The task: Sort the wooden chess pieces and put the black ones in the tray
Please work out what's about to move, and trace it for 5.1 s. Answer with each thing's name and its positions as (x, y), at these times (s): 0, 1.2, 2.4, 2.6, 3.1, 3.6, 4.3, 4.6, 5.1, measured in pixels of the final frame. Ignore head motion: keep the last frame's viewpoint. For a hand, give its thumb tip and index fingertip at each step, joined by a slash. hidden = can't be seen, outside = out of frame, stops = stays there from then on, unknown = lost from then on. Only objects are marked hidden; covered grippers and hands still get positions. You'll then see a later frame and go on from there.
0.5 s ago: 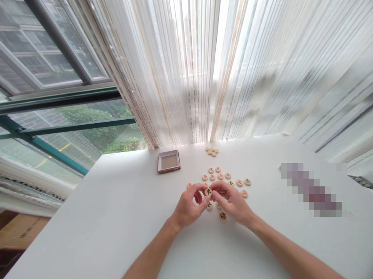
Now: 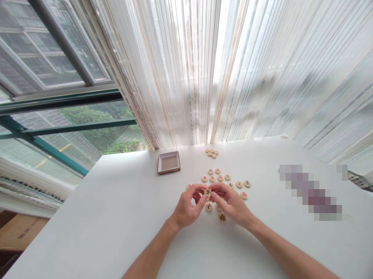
round wooden chess piece with black character: (208, 191) (205, 193) (209, 194) (208, 193) (208, 193) (208, 192) (207, 195) (205, 191) (189, 175)
left hand: (208, 196)/(208, 189) (208, 196)/(205, 192) (206, 196)/(209, 189) (206, 195)/(208, 190) (208, 198)/(208, 189) (209, 199)/(209, 189) (210, 203)/(209, 194) (206, 197)/(205, 191) (190, 176)/(190, 173)
right hand: (212, 193)/(208, 190) (210, 200)/(206, 194) (210, 199)/(209, 193) (211, 199)/(209, 194) (212, 198)/(209, 193) (213, 197)/(209, 192) (210, 196)/(211, 197) (212, 196)/(207, 191) (217, 189)/(211, 185)

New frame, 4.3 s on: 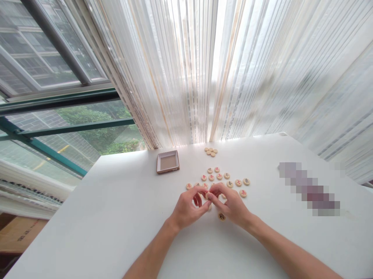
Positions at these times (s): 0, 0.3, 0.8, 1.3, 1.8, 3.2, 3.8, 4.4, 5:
round wooden chess piece with black character: (207, 195) (204, 191) (188, 175) (196, 176) (196, 178) hidden (196, 178) stops
round wooden chess piece with black character: (215, 151) (215, 151) (215, 151) (215, 151) (215, 151) (215, 151) (215, 151) (217, 151) (211, 178)
left hand: (209, 202)/(209, 194) (205, 196)/(204, 190) (189, 175)/(189, 172) (198, 173)/(197, 173) (198, 173)/(197, 174) (197, 179)/(197, 176) (183, 169)/(185, 171) (182, 171)/(185, 174) (196, 176)/(197, 178)
right hand: (210, 195)/(210, 196) (211, 195)/(206, 190) (217, 188)/(210, 184) (222, 180)/(217, 177) (222, 180)/(218, 179) (238, 166)/(234, 164) (227, 160)/(224, 158) (217, 153)/(216, 153) (216, 178)/(211, 177)

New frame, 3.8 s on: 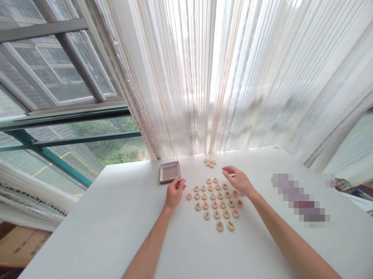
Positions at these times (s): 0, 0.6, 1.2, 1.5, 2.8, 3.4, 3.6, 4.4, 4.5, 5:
round wooden chess piece with black character: (214, 163) (216, 162) (210, 188) (213, 192) (210, 202) (211, 199) (210, 199) (215, 195) (218, 192) (225, 182)
left hand: (184, 180)/(186, 182) (184, 181)/(186, 184) (196, 187)/(198, 189) (205, 190)/(205, 189) (209, 202)/(210, 202) (209, 202)/(210, 197) (209, 201)/(210, 198) (201, 194)/(202, 193) (194, 188)/(196, 188) (190, 185)/(191, 184)
right hand: (225, 171)/(222, 170) (215, 164)/(215, 164) (215, 188)/(210, 187) (215, 192)/(210, 189) (211, 208)/(206, 200) (212, 205)/(206, 195) (212, 204)/(207, 197) (217, 198)/(213, 197) (219, 195)/(216, 194) (227, 184)/(223, 180)

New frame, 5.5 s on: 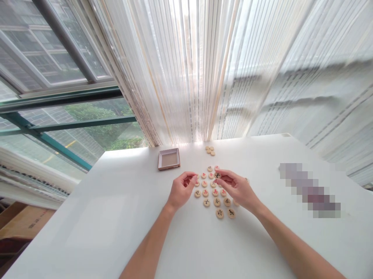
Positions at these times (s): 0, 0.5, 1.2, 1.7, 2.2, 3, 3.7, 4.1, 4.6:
round wooden chess piece with black character: (217, 176) (206, 191) (210, 188) (210, 185) (210, 185) (210, 188) (210, 186) (210, 187) (209, 184)
left hand: (197, 177)/(197, 177) (213, 193)/(210, 193) (209, 187)/(213, 185) (209, 190)/(209, 182) (210, 190)/(210, 186) (212, 193)/(211, 186) (208, 186)/(208, 185) (209, 187)/(205, 187) (208, 187)/(207, 184)
right hand: (219, 180)/(215, 171) (212, 198)/(204, 192) (212, 194)/(206, 187) (214, 191)/(206, 182) (213, 189)/(208, 184) (215, 186)/(212, 188) (212, 192)/(209, 186) (213, 192)/(207, 186) (215, 189)/(208, 181)

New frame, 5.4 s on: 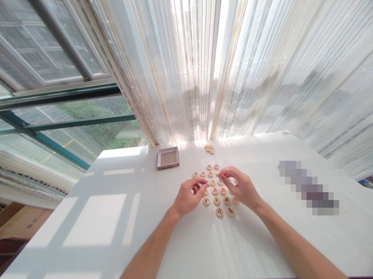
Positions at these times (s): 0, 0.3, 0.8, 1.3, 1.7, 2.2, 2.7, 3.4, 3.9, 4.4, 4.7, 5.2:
round wooden chess piece with black character: (221, 175) (240, 163) (234, 171) stops
round wooden chess piece with red character: (212, 151) (212, 151) (212, 151) (212, 151) (212, 151) (212, 151) (212, 152) (207, 184) (211, 190) stops
left hand: (208, 185)/(209, 184) (205, 184)/(207, 184) (205, 183)/(206, 183) (200, 180)/(200, 179) (188, 171)/(187, 170) (189, 172)/(189, 172) (193, 176)/(195, 177) (208, 187)/(204, 183) (212, 190)/(209, 193) (211, 189)/(211, 185) stops
right hand: (222, 177)/(220, 176) (241, 161)/(241, 162) (233, 167)/(235, 170) (235, 166)/(235, 169) (235, 168)/(233, 170) (232, 160)/(229, 163) (211, 152)/(212, 150) (209, 187)/(209, 186) (213, 191)/(209, 189) (215, 188)/(210, 185) (216, 188)/(209, 183) (213, 195)/(210, 188)

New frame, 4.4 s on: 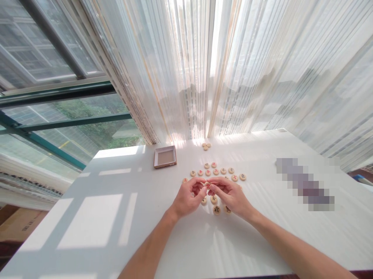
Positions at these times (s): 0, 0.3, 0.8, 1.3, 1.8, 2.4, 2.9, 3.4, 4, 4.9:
right hand: (212, 187)/(207, 183) (213, 187)/(206, 182) (210, 194)/(207, 187) (209, 194)/(206, 187) (210, 193)/(209, 186) (211, 192)/(208, 186) (210, 188)/(210, 188) (212, 188)/(208, 184) (210, 195)/(205, 189) (211, 193)/(207, 187)

